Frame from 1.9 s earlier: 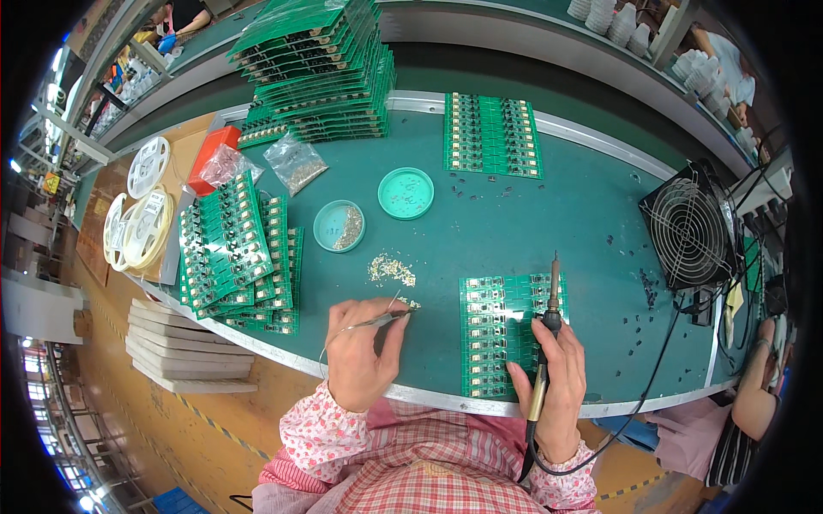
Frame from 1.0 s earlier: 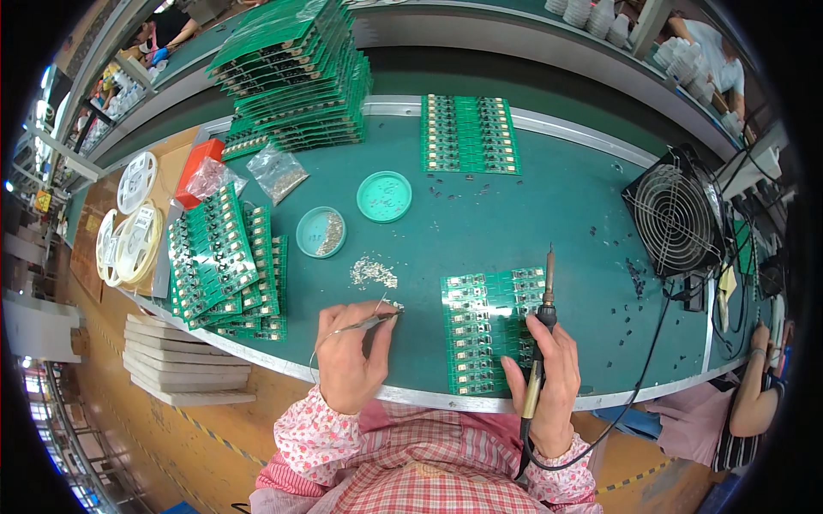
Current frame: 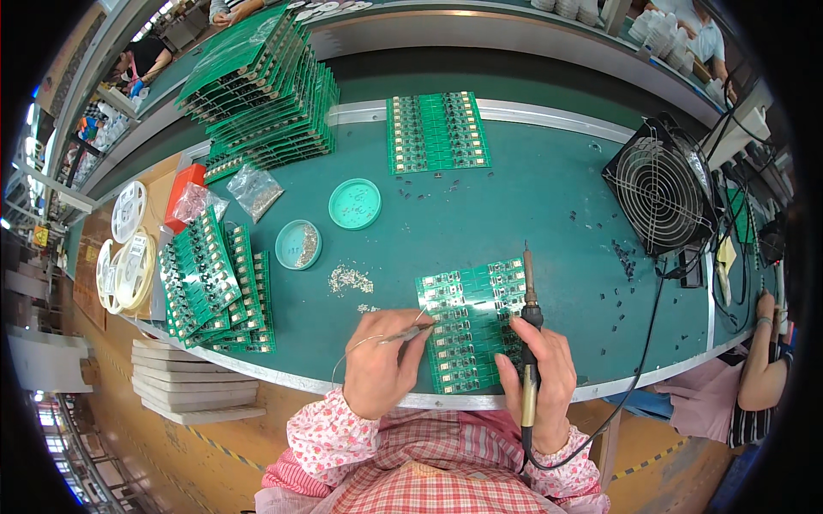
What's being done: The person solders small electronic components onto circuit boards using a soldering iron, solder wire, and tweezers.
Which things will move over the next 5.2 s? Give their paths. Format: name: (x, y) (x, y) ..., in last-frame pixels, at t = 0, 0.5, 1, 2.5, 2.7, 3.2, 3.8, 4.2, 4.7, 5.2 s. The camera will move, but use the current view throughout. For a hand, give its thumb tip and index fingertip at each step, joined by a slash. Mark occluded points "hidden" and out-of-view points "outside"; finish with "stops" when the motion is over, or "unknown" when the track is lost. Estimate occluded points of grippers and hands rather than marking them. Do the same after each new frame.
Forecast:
soldering iron: (531, 334) (517, 367) (512, 368) (483, 385) (512, 382) (525, 376) (526, 373) (527, 374) (524, 377) (523, 380)
metal tweezers: (405, 334) (408, 334) (408, 335) hidden (414, 334) (406, 334) (331, 317) (336, 314) (360, 331) (406, 350)
thin solder wire: (379, 338) (381, 338) (381, 337) hidden (384, 337) (374, 340) (314, 321) (318, 321) (338, 337) (378, 350)
right hand: (499, 358)/(518, 321) (509, 378)/(514, 364) (505, 378)/(509, 367) (469, 382)/(476, 372) (500, 380)/(505, 372) (512, 379)/(520, 368) (519, 382)/(526, 367) (521, 383)/(525, 367) (518, 381)/(523, 370) (511, 382)/(520, 371)

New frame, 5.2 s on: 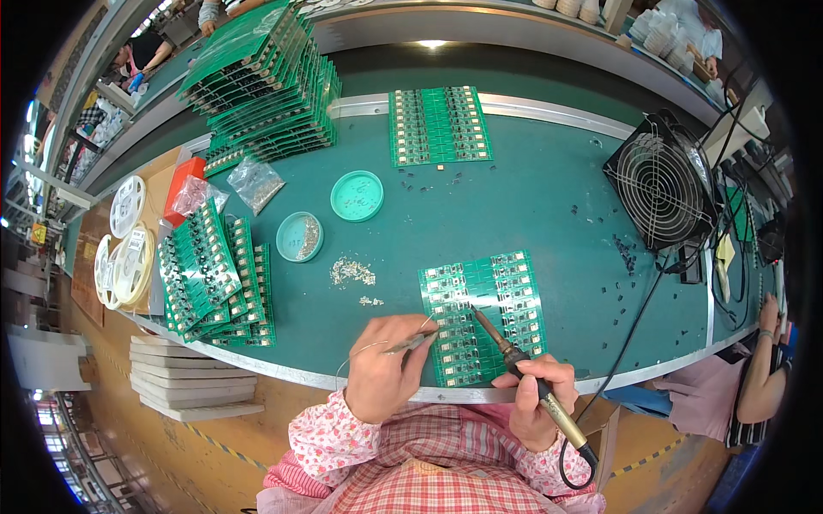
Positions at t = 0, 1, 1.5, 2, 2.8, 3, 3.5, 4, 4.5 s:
soldering iron: (526, 373) (515, 383) (518, 382) (508, 375) (498, 386) (496, 386) (529, 364) (487, 358) (522, 328)
metal tweezers: (408, 343) (412, 342) (416, 341) (411, 344) (417, 343) (418, 342) (417, 339) (443, 405) (340, 320)
thin solder wire: (379, 343) (384, 341) (386, 340) (382, 343) (387, 341) (388, 339) (387, 339) (379, 390) (318, 326)
left hand: (424, 341)/(430, 327) (423, 340)/(430, 325) (426, 341)/(432, 325) (423, 341)/(432, 328) (425, 340)/(434, 326) (426, 340)/(436, 326) (426, 340)/(435, 327) (429, 386)/(445, 370) (361, 322)/(361, 311)
right hand: (513, 375)/(522, 364) (499, 399)/(509, 380) (507, 385)/(512, 371) (499, 374)/(502, 366) (483, 384)/(486, 375) (478, 385)/(484, 373) (510, 370)/(512, 358) (459, 385)/(460, 369) (492, 357)/(500, 317)

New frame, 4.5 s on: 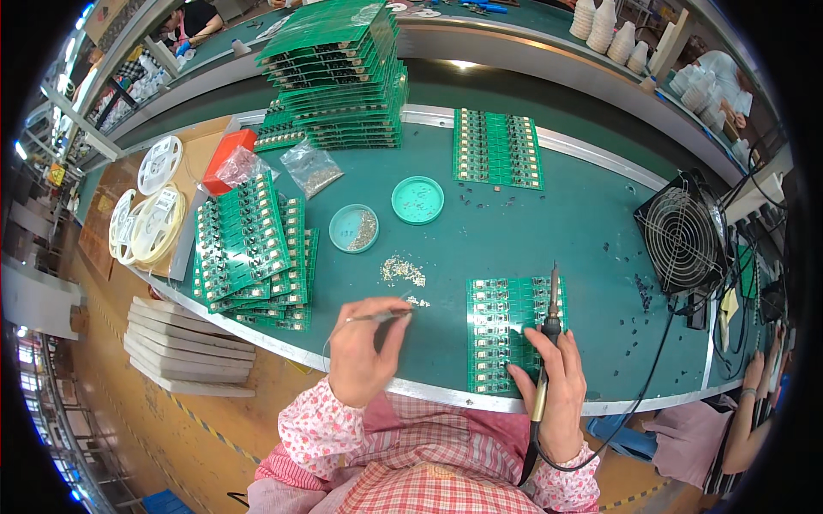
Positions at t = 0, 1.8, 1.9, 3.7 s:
soldering iron: (548, 347) (571, 362) (570, 362) (542, 396)
metal tweezers: (381, 316) (439, 342) stops
thin solder wire: (358, 319) (418, 339) stops
left hand: (400, 321)/(404, 310) (452, 345)/(461, 333) stops
right hand: (515, 371)/(531, 334) (541, 370)/(559, 348) (542, 371)/(558, 349) (528, 410)/(541, 393)

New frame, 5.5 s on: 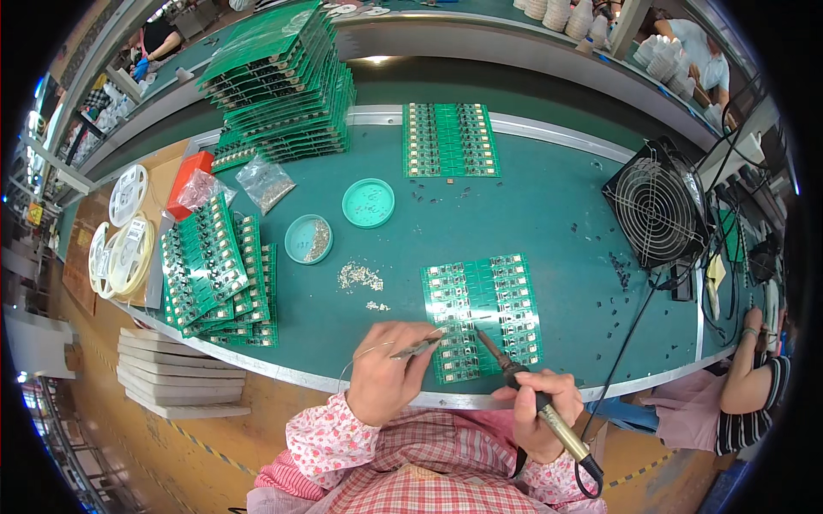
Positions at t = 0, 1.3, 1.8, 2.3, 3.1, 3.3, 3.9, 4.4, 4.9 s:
soldering iron: (529, 388) (468, 386) (512, 328) (513, 325) (514, 335) (525, 328) (525, 334) stops
metal tweezers: (414, 348) (417, 423) (342, 322) (343, 293) (375, 324) (348, 324) stops
thin solder wire: (390, 343) (367, 403) (318, 333) (311, 325) (319, 333) (322, 335) (325, 327) stops
green circuit board panel: (484, 316) (480, 320) (468, 310) (468, 306) (472, 311) (483, 305) (482, 313) stops
left hand: (426, 348)/(433, 334) (403, 405)/(427, 395) (365, 328)/(363, 321) (366, 311)/(363, 291) (381, 326)/(379, 311) (370, 328)/(364, 314) (368, 321)/(364, 320) stops
right hand: (515, 387)/(521, 377) (460, 405)/(448, 392) (503, 351)/(500, 322) (502, 341)/(502, 311) (497, 354)/(499, 324) (507, 347)/(509, 316) (509, 352)/(508, 323) stops

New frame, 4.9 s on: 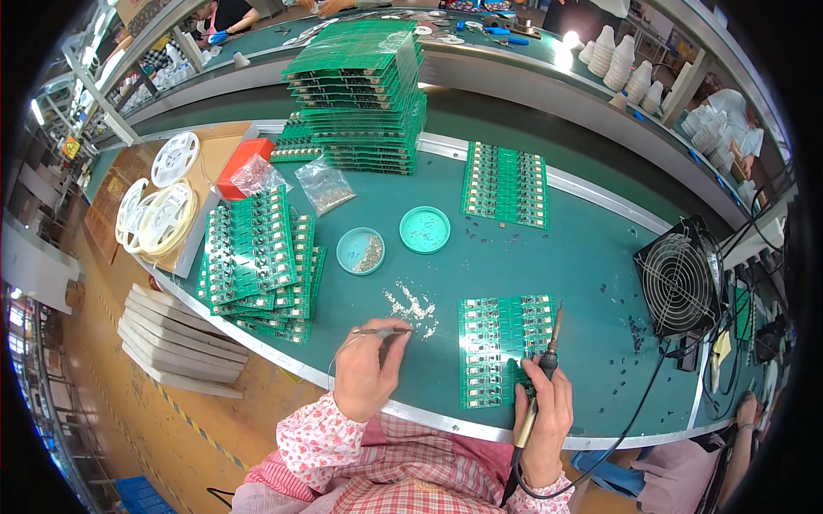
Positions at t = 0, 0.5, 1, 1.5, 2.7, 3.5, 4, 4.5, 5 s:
soldering iron: (541, 378) (540, 375) (535, 355) (546, 379) (540, 421) (535, 424) (522, 421) (522, 428) (538, 407)
metal tweezers: (383, 332) (383, 337) (424, 369) (431, 378) (438, 377) (438, 379) (440, 380) (441, 376) (442, 373)
thin solder wire: (359, 334) (358, 340) (398, 369) (408, 377) (416, 375) stops
left hand: (401, 338)/(394, 341) (406, 342)/(408, 337) (444, 373)/(450, 367) (449, 379)/(455, 371) (450, 377)/(459, 366) stops
right hand: (522, 392)/(529, 364) (509, 394)/(530, 358) (504, 377)/(526, 338) (503, 405)/(537, 362) (542, 435)/(545, 414) (532, 432)/(538, 417) (511, 416)/(518, 410) (509, 428)/(517, 420) (521, 412)/(529, 399)

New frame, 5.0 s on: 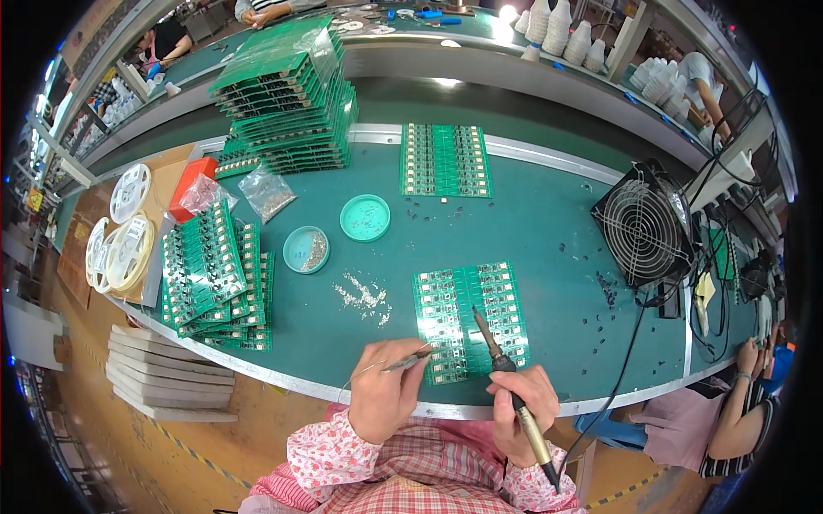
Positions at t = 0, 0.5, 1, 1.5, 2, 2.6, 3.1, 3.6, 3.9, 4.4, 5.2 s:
soldering iron: (511, 382) (472, 386) (521, 343) (529, 347) (531, 349) (541, 375) (537, 384) (528, 413) (523, 419) (518, 414) (494, 413)
metal tweezers: (406, 361) (419, 423) (339, 339) (332, 333) (333, 334) (390, 372) (403, 380) stops
thin solder wire: (379, 364) (370, 402) (317, 345) (312, 338) (311, 340) (369, 370) (382, 379) stops
left hand: (419, 362)/(424, 348) (402, 406)/(423, 394) (357, 339)/(356, 330) (353, 333)/(351, 324) (350, 333)/(350, 325) (412, 368)/(416, 360) (419, 373)/(424, 362) stops
right hand: (494, 389)/(498, 375) (452, 405)/(450, 395) (487, 374)/(509, 332) (491, 373)/(519, 333) (494, 373)/(519, 337) (516, 376)/(532, 364) (515, 387)/(531, 375) (518, 422)/(528, 406) (510, 433)/(521, 416) (504, 420)/(514, 410) (474, 410)/(478, 402)

